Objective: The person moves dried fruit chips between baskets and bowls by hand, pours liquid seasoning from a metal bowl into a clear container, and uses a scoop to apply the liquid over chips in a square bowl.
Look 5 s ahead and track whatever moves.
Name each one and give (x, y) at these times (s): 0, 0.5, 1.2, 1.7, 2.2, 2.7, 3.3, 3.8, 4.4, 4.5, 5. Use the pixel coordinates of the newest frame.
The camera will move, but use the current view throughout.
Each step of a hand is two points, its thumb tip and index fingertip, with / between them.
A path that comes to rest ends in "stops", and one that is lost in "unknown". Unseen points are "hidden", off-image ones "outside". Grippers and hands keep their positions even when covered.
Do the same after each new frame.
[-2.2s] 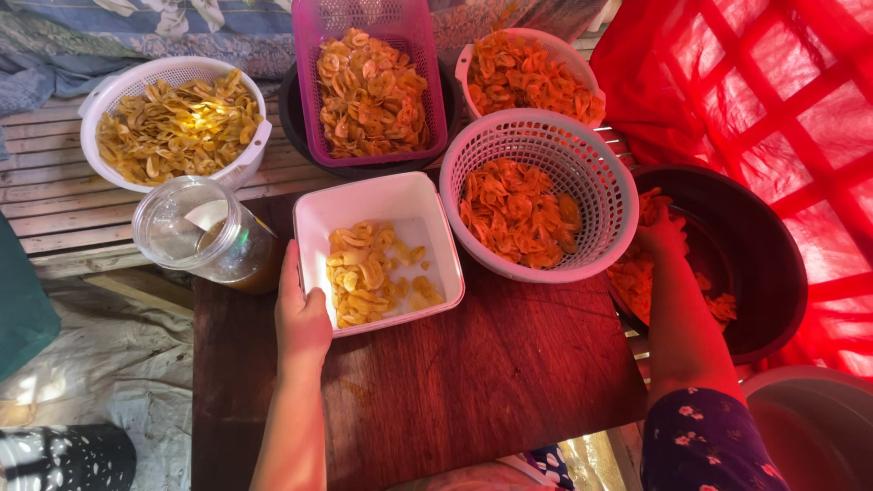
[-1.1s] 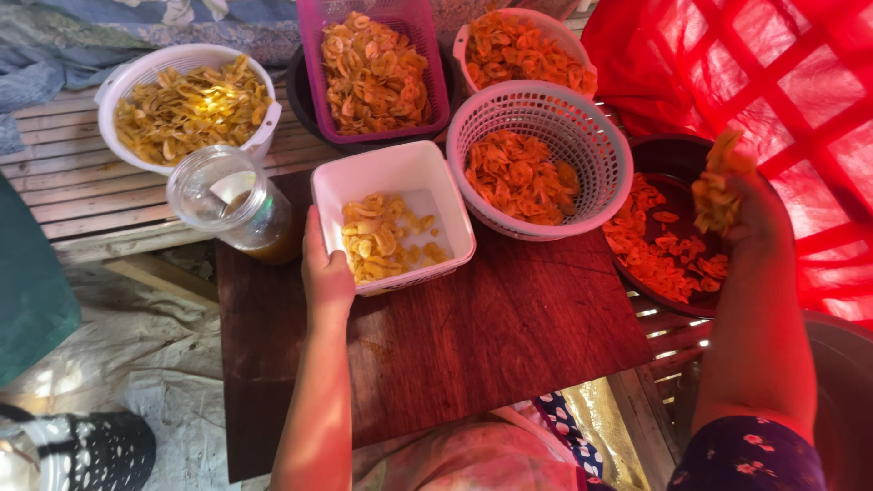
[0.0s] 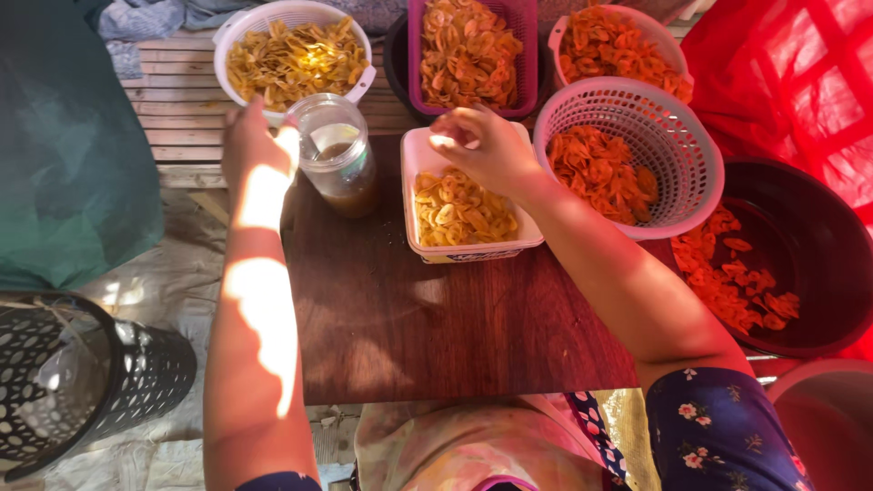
clear plastic jar: (334, 154) (366, 159) (369, 163) (370, 158) (369, 159) (366, 163) (367, 162) (358, 149) (365, 156) (365, 155) (361, 164)
green measuring scoop: (349, 175) (366, 178) (368, 172) (374, 171) (399, 153) (486, 150) (457, 132) (412, 144) (371, 155) (381, 152) (422, 133)
left hand: (298, 110)/(262, 85) (329, 133)/(329, 143) (341, 144)/(344, 135) (339, 142)/(340, 128) (334, 140)/(337, 134) (328, 130)/(325, 136) (332, 133)/(330, 130) (329, 136)/(328, 128) (329, 135)/(328, 127) stops
right hand: (434, 143)/(438, 134) (377, 161)/(378, 159) (380, 156)/(385, 160) (389, 159)/(384, 158) (454, 147)/(449, 152) (539, 156)/(530, 155) (512, 141)/(510, 134) (371, 154)/(374, 149) (416, 141)/(411, 142) (435, 142)/(427, 145) (490, 132)/(481, 135)

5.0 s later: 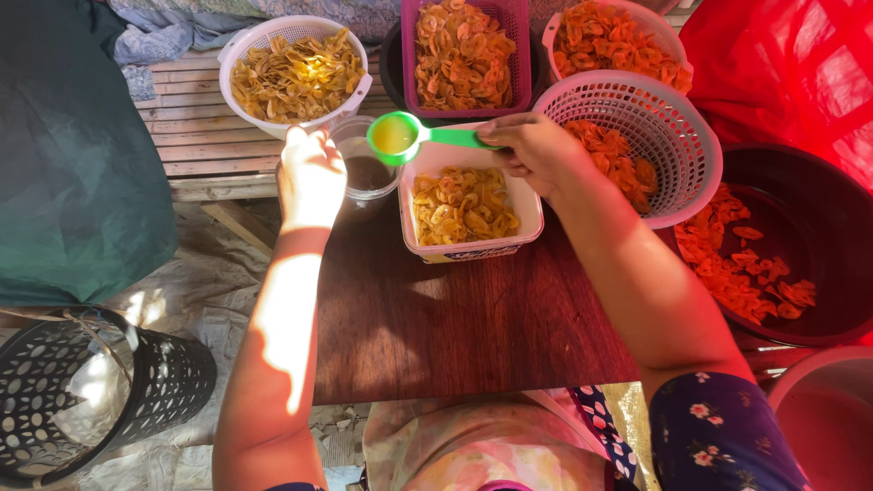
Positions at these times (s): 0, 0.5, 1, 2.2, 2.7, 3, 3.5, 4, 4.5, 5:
white square plastic tub: (469, 192) (469, 192) (469, 192) (469, 192) (469, 192) (469, 192) (471, 189) (467, 165) (470, 180) (467, 181)
clear plastic jar: (360, 169) (364, 166) (362, 161) (363, 167) (354, 169) (348, 171) (325, 160) stops
green measuring scoop: (420, 136) (492, 171) (371, 155) (465, 142) (480, 161) (355, 130) (338, 179) stops
left hand: (326, 136)/(322, 139) (329, 140)/(328, 138) (327, 141)/(326, 145) (328, 141)/(330, 134) (302, 132)/(303, 130) (307, 142)/(305, 130) (286, 111)/(251, 95) (397, 208)/(392, 181) (401, 208)/(399, 188) (399, 210)/(399, 188)
right hand: (486, 132)/(478, 136) (532, 190)/(523, 179) (402, 147)/(403, 151) (538, 140)/(528, 144) (525, 167)/(519, 161) (394, 120)/(383, 114) (538, 215)/(551, 193) (544, 220)/(558, 173) (546, 226)/(554, 175) (546, 228)/(553, 181)

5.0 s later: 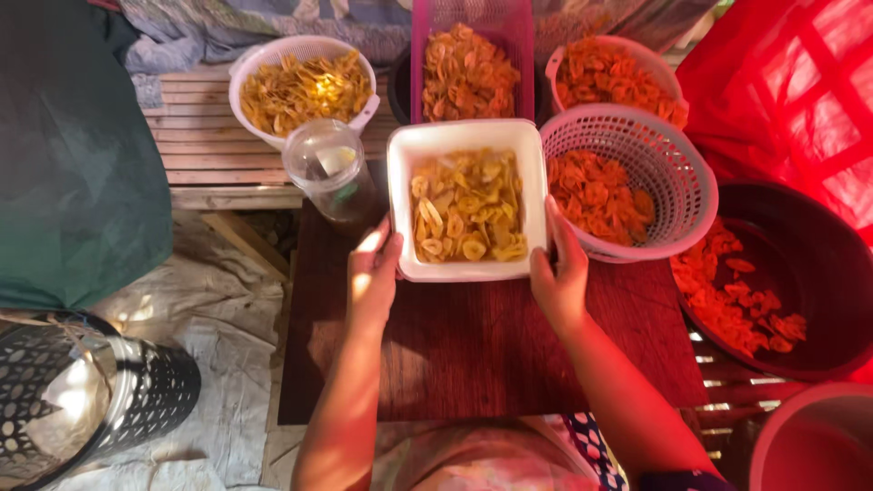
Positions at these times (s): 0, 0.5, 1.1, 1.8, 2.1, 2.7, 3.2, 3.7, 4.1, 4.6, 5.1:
left hand: (400, 227)/(401, 206) (401, 233)/(404, 214) (397, 248)/(395, 226) (403, 245)/(401, 226) (403, 240)/(398, 216) (404, 242)/(405, 224) (408, 243)/(406, 224) (405, 240)/(405, 221) (400, 227)/(397, 206) (404, 234)/(403, 215) (408, 239)/(404, 221)
right hand: (543, 249)/(551, 204) (541, 254)/(546, 208) (537, 245)/(536, 202) (540, 243)/(540, 201) (546, 249)/(553, 204) (537, 237)/(533, 202) (545, 235)/(545, 197) (543, 239)/(542, 202) (540, 241)/(546, 197) (538, 240)/(543, 196) (541, 240)/(540, 203)

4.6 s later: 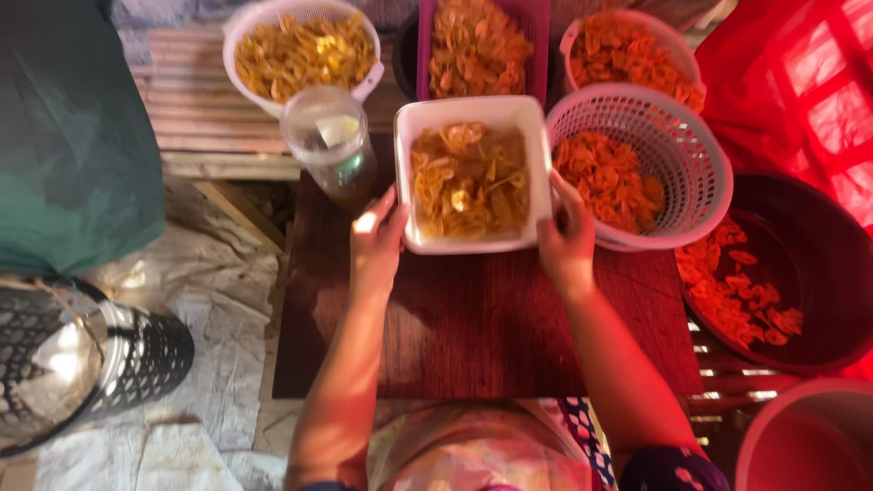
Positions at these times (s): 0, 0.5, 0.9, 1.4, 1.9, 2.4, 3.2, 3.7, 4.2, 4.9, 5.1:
right hand: (546, 219)/(554, 173) (549, 220)/(551, 181) (557, 229)/(571, 183) (551, 228)/(566, 184) (552, 230)/(562, 184) (553, 227)/(564, 179) (548, 211)/(549, 175) (553, 213)/(557, 173) (559, 215)/(564, 175) (552, 216)/(557, 178) (547, 217)/(550, 178)

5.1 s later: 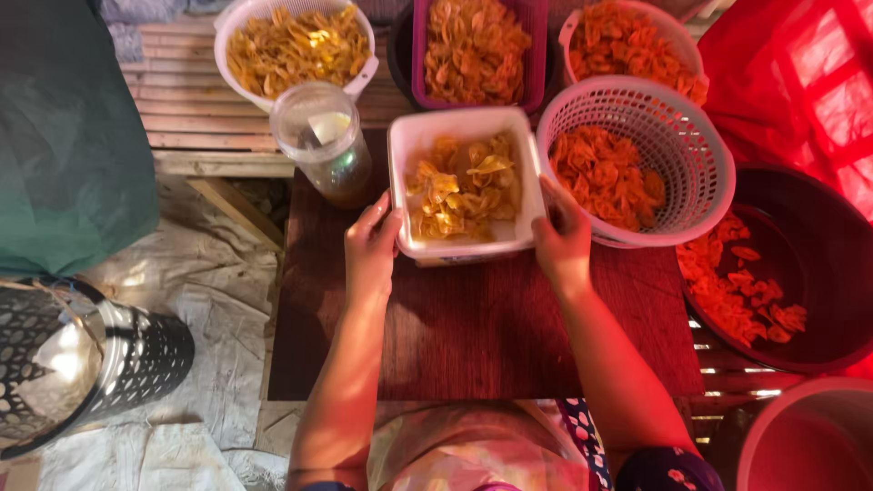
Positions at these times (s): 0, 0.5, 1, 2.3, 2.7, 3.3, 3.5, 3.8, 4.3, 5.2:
left hand: (402, 220)/(399, 199) (404, 221)/(399, 200) (402, 215)/(397, 195) (399, 212)/(396, 186) (402, 214)/(398, 191) (401, 212)/(396, 185) (403, 218)/(396, 191) (405, 217)/(399, 192) (403, 206)/(398, 179) (407, 216)/(401, 190)
right hand: (540, 221)/(543, 181) (540, 220)/(541, 184) (543, 213)/(548, 174) (547, 234)/(559, 191) (548, 221)/(552, 180) (547, 234)/(561, 191) (551, 235)/(562, 191) (549, 238)/(563, 195) (548, 232)/(559, 184) (552, 231)/(560, 187)

